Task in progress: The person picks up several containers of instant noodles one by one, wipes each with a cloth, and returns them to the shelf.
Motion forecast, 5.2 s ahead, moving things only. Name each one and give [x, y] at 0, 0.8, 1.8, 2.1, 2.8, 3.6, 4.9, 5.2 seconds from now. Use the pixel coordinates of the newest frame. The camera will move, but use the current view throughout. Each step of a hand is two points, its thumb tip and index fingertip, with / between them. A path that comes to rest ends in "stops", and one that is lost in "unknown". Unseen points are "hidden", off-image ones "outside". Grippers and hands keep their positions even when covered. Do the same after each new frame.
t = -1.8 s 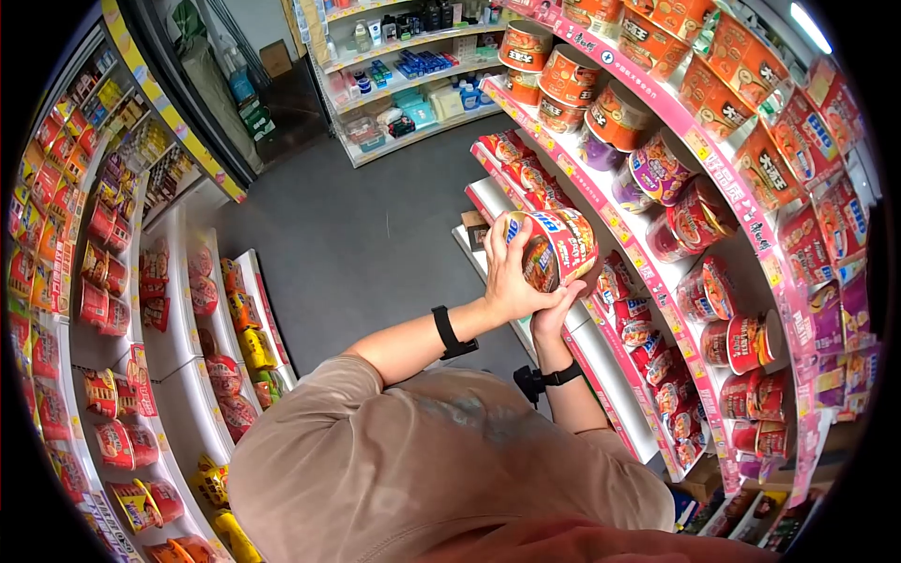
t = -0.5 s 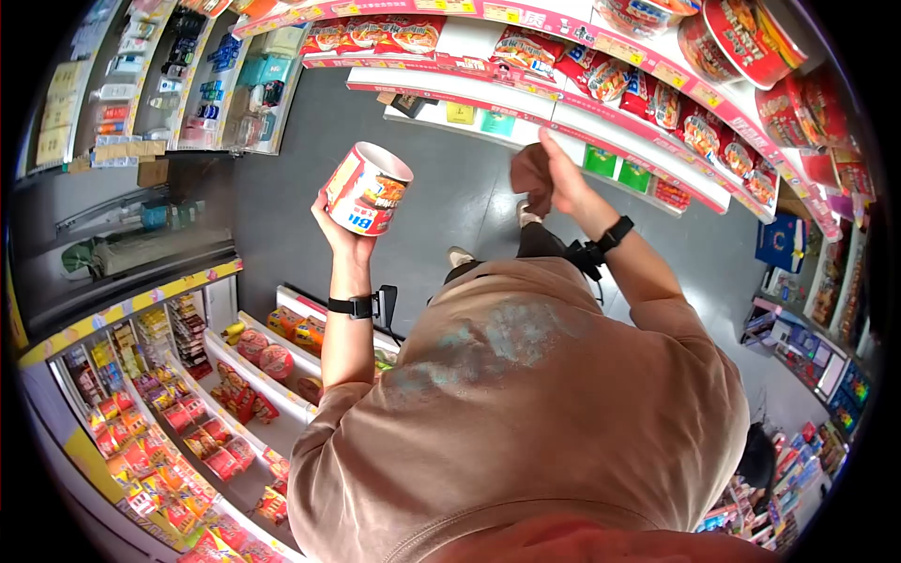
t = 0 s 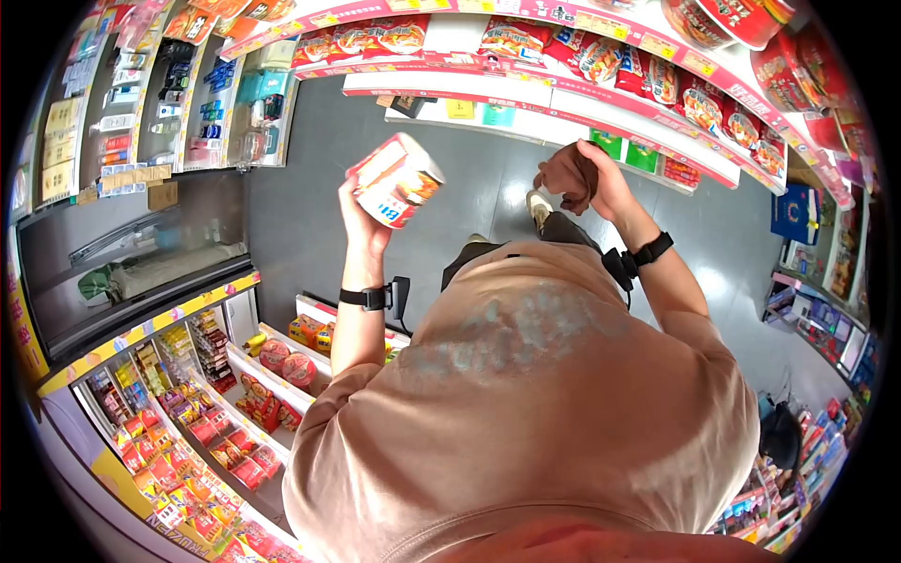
red BIG instant noodle bowl: [396, 180] [483, 228] hidden hidden hidden hidden hidden hidden
brown cloth: [569, 176] hidden [722, 408] [732, 381] [817, 300] [827, 264] [831, 248] [832, 247]
left hand: [351, 174]/[379, 157] [403, 244]/[429, 179] unknown
right hand: [582, 140]/[563, 152] [571, 213]/[516, 188] [751, 412]/[742, 409] [760, 371]/[753, 377] [830, 296]/[825, 303] [839, 254]/[834, 254] [843, 229]/[838, 238] [844, 233]/[837, 235]

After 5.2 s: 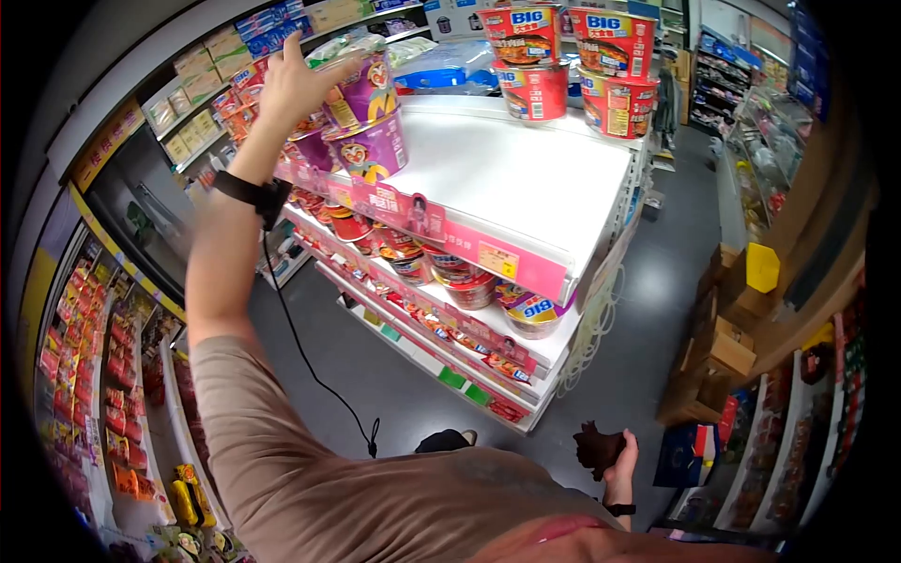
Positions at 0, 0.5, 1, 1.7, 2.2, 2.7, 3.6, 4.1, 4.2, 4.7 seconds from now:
brown cloth: [598, 449] [595, 472] [537, 483] [319, 409] [376, 405] [420, 415] [413, 440] [396, 429] [407, 422] [388, 429]
purple BIG instant noodle bowl: [358, 89] [354, 89] [312, 105] [358, 393] [379, 397] [399, 380] [423, 389] [399, 412] [397, 431] [424, 395]
left hand: [356, 66]/[291, 31] [378, 94]/[297, 79] [328, 149]/[253, 110] [345, 425]/[329, 358] [375, 427]/[362, 366] [383, 428]/[378, 353] [405, 446]/[406, 374] [392, 457]/[397, 382] [387, 464]/[388, 389] [384, 463]/[390, 379]
right hand: [628, 430]/[617, 435] [630, 448]/[620, 458] [588, 489]/[568, 478] [300, 409]/[332, 377] [355, 395]/[379, 367] [395, 408]/[426, 381] [381, 448]/[395, 424] [361, 445]/[386, 417] [378, 431]/[403, 407] [358, 451]/[377, 432]

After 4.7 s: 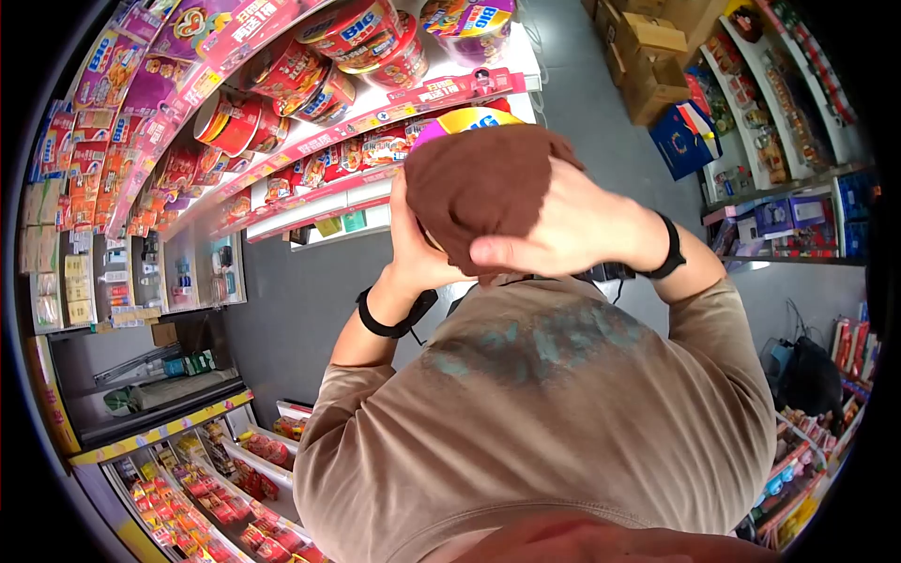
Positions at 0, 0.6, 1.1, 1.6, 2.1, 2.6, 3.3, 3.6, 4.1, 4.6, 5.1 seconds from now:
brown cloth: [481, 186] [537, 159] [581, 78] [467, 252] [407, 252] [450, 292] [425, 250] [392, 236] [339, 272] [455, 189] [450, 247]
purple BIG instant noodle bowl: [465, 148] [462, 117] [492, 149] [358, 221] [304, 228] [355, 246] [349, 220] [358, 245] [324, 261] [379, 214] [401, 184]
left hand: [499, 267]/[416, 152] [496, 183]/[416, 125] [534, 234]/[429, 137] [401, 285]/[321, 208] [349, 288]/[286, 223] [399, 295]/[322, 225] [346, 285]/[311, 222] [390, 295]/[317, 224] [371, 310]/[322, 238] [305, 236]/[336, 196] [346, 230]/[392, 182]
right hand: [479, 252]/[469, 213] [534, 152]/[535, 77] [596, 95]/[540, 81] [424, 161]/[414, 116] [383, 230]/[402, 168] [431, 218]/[458, 146] [376, 221]/[392, 150] [348, 217]/[353, 166] [326, 290]/[320, 209] [433, 149]/[431, 131] [467, 163]/[447, 149]

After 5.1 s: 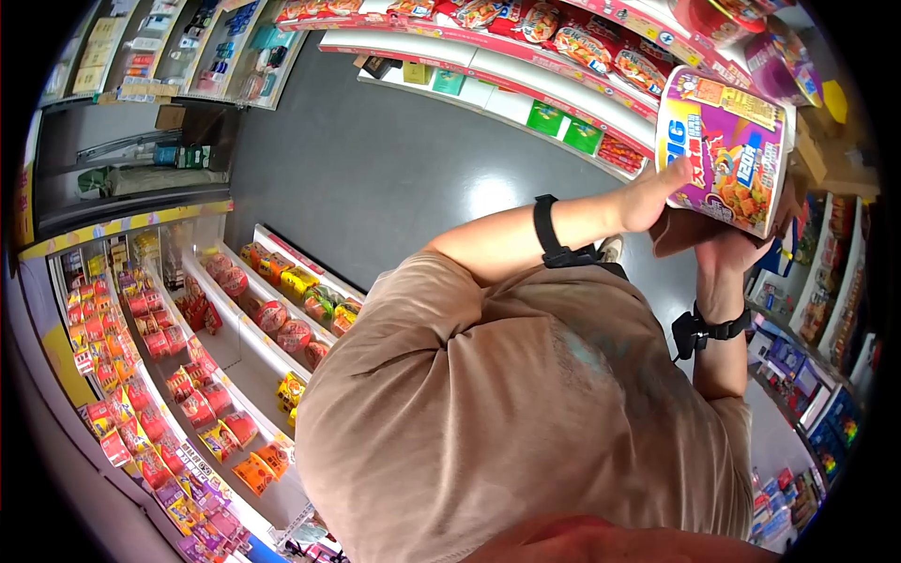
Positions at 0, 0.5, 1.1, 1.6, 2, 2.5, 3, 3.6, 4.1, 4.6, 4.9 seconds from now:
brown cloth: [690, 232] [674, 249] [790, 185] [781, 184] [720, 271] [749, 235] [814, 274] [832, 292] [826, 295] [827, 298] [796, 278]
purple BIG instant noodle bowl: [724, 152] [728, 170] [733, 209] [722, 193] [730, 180] [744, 141] [738, 225] [796, 230] [862, 216] hidden hidden
left hand: [687, 156]/[724, 145] [691, 242]/[656, 81] [691, 222]/[701, 116] [692, 206]/[688, 112] [695, 257]/[694, 106] [755, 256]/[695, 92] [727, 304]/[805, 204] [811, 297]/[809, 159] unknown
right hand: [785, 205]/[751, 155] [757, 199]/[727, 163] [776, 243]/[762, 209] [802, 218]/[792, 163] [770, 232]/[748, 167] [748, 243]/[750, 184] [808, 261]/[815, 212] [864, 230]/[839, 184] [857, 260]/[839, 226] [845, 287]/[841, 275] [820, 279]/[817, 255]

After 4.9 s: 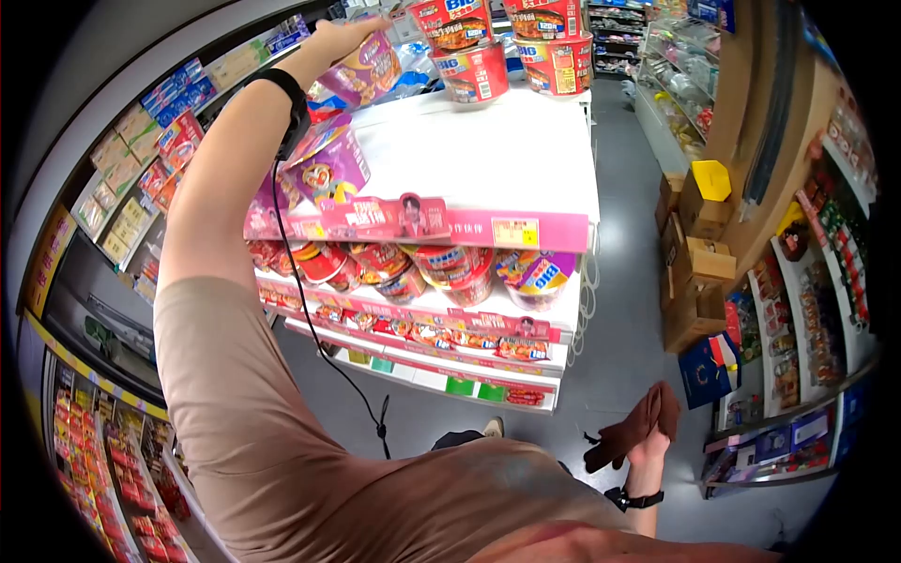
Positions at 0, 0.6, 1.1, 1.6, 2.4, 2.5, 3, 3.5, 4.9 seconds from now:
brown cloth: [636, 426] [621, 407] [615, 403] [643, 406] [679, 430] [677, 433] [677, 463] [535, 425] [441, 432]
purple BIG instant noodle bowl: [360, 68] [396, 88] [406, 80] stops
purple BIG instant noodle bowl: [328, 165] [328, 165] [328, 165] [328, 165] [311, 142] [258, 137] [461, 377] [487, 435] [382, 422]
left hand: [388, 27]/[332, 37] [424, 58]/[389, 63] [397, 84]/[395, 71] [326, 93]/[325, 64] [300, 143]/[271, 130] [250, 154]/[223, 146] [470, 461]/[457, 397] [493, 483]/[448, 409] [393, 486]/[349, 401]
right hand: [672, 405]/[658, 389] [655, 385]/[641, 387] [645, 378]/[635, 371] [659, 385]/[645, 376] [697, 411]/[678, 402] [696, 413]/[678, 404] [689, 442]/[673, 442] [509, 459]/[507, 438] [436, 414]/[425, 399]

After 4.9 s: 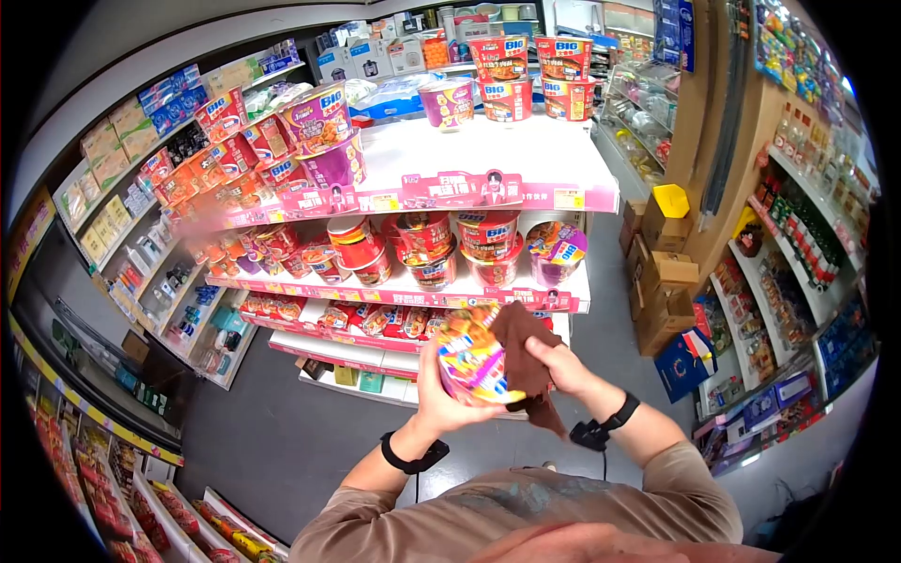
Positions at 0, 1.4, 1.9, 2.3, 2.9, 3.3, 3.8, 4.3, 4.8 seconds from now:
brown cloth: [528, 359] [592, 333] [593, 338] [597, 325] [589, 327] [581, 344] [581, 343] [568, 357] [593, 333]
purple BIG instant noodle bowl: [476, 358] [537, 336] [554, 351] [558, 346] [548, 357] [539, 349] [542, 358] [547, 375] [548, 343]
left hand: [504, 409]/[451, 334] [554, 366]/[503, 326] [558, 399]/[508, 329] [535, 388]/[495, 314] [549, 393]/[508, 352] [547, 379]/[509, 345] [523, 401]/[513, 350] [553, 406]/[531, 344] [520, 355]/[526, 328]
right hand: [529, 336]/[506, 337] [573, 328]/[563, 312] [589, 319]/[570, 301] [585, 310]/[562, 295] [585, 309]/[562, 308] [577, 313]/[554, 313] [565, 370]/[560, 348] [563, 374]/[558, 361] [597, 310]/[566, 308]

